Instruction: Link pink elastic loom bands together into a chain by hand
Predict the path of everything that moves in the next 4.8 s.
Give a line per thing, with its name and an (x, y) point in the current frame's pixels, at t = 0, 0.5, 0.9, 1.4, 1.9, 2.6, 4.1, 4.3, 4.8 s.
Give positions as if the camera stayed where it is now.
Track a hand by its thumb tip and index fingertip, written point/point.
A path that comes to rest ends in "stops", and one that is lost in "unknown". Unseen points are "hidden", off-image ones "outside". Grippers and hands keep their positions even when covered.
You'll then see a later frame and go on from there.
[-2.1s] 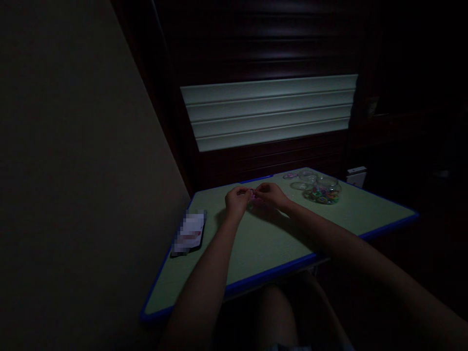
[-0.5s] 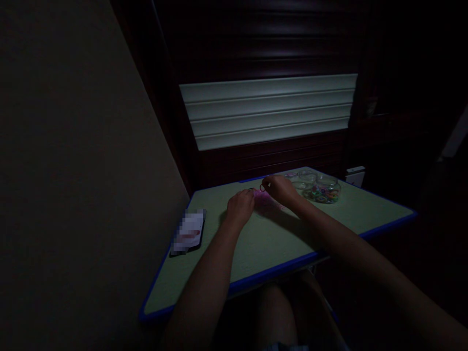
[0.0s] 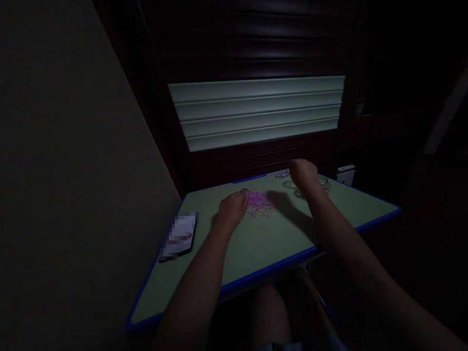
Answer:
right hand: (294, 168)/(292, 170) (320, 165)/(318, 168) (320, 166)/(317, 168) (279, 176)/(278, 178) (262, 192)/(260, 193) (248, 189)/(250, 187) (255, 184)/(256, 186) (256, 187)/(256, 189) (251, 187)/(252, 189)

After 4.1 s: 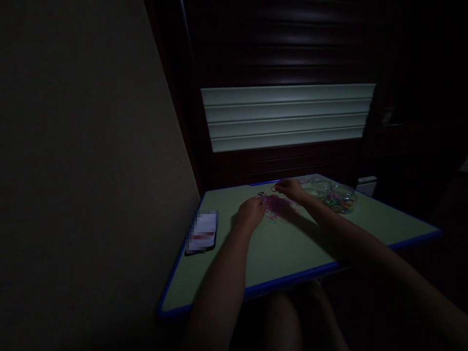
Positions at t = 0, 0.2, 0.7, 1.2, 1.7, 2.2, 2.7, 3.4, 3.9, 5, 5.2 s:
small elastic loom band: (274, 190) (275, 193) (271, 194) (268, 195) (267, 197) (266, 197) (272, 194) (268, 196) stops
left hand: (265, 204)/(264, 206) (266, 203)/(266, 205) (267, 198)/(267, 199) (267, 196)/(267, 198) (268, 195)/(267, 197) (266, 195)/(265, 197) (266, 199)/(267, 199) (267, 199)/(269, 199) (268, 197)/(267, 197) stops
right hand: (276, 188)/(275, 190) (277, 191)/(276, 193) (273, 191)/(273, 193) (272, 194)/(270, 194) (270, 196)/(270, 197) (270, 199)/(269, 200) (273, 194)/(270, 192) (271, 201)/(268, 199) (270, 195)/(269, 196) (268, 199)/(268, 200) (269, 197)/(267, 195)

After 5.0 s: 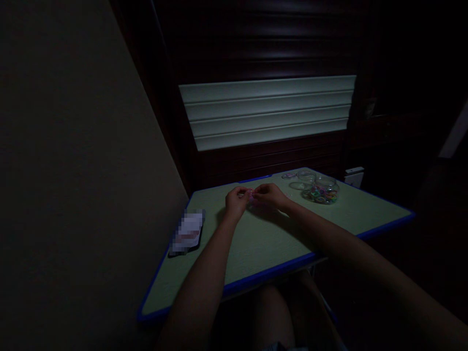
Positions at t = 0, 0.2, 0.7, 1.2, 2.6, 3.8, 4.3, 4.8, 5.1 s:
small elastic loom band: (250, 193) (251, 192) (252, 191) (251, 192) (253, 192) (252, 191) (252, 192) (254, 193) (267, 183)
right hand: (253, 195)/(254, 196) (254, 193)/(252, 191) (255, 193)/(253, 189) (256, 196)/(253, 194) (254, 192)/(255, 192) (254, 192)/(252, 192) (254, 193)/(253, 194) (258, 193)/(256, 193) (270, 184)/(270, 185)

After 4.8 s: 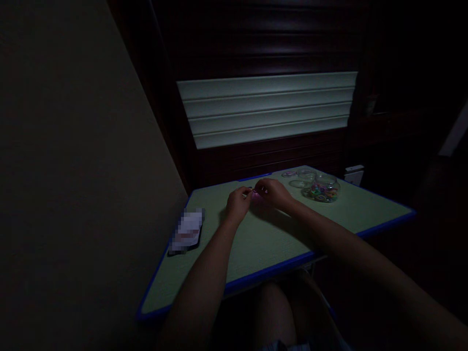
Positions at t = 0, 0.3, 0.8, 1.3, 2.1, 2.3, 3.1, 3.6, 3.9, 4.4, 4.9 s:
small elastic loom band: (254, 191) (268, 181) hidden hidden hidden hidden hidden hidden hidden hidden hidden
right hand: (258, 191)/(256, 191) (271, 182)/(270, 183) (308, 166)/(304, 167) (322, 167)/(320, 166) (313, 166)/(311, 166) (296, 169)/(295, 171) (262, 195)/(261, 195) (258, 187)/(258, 188) (253, 190)/(258, 191) (257, 186)/(257, 188) (262, 187)/(260, 187)

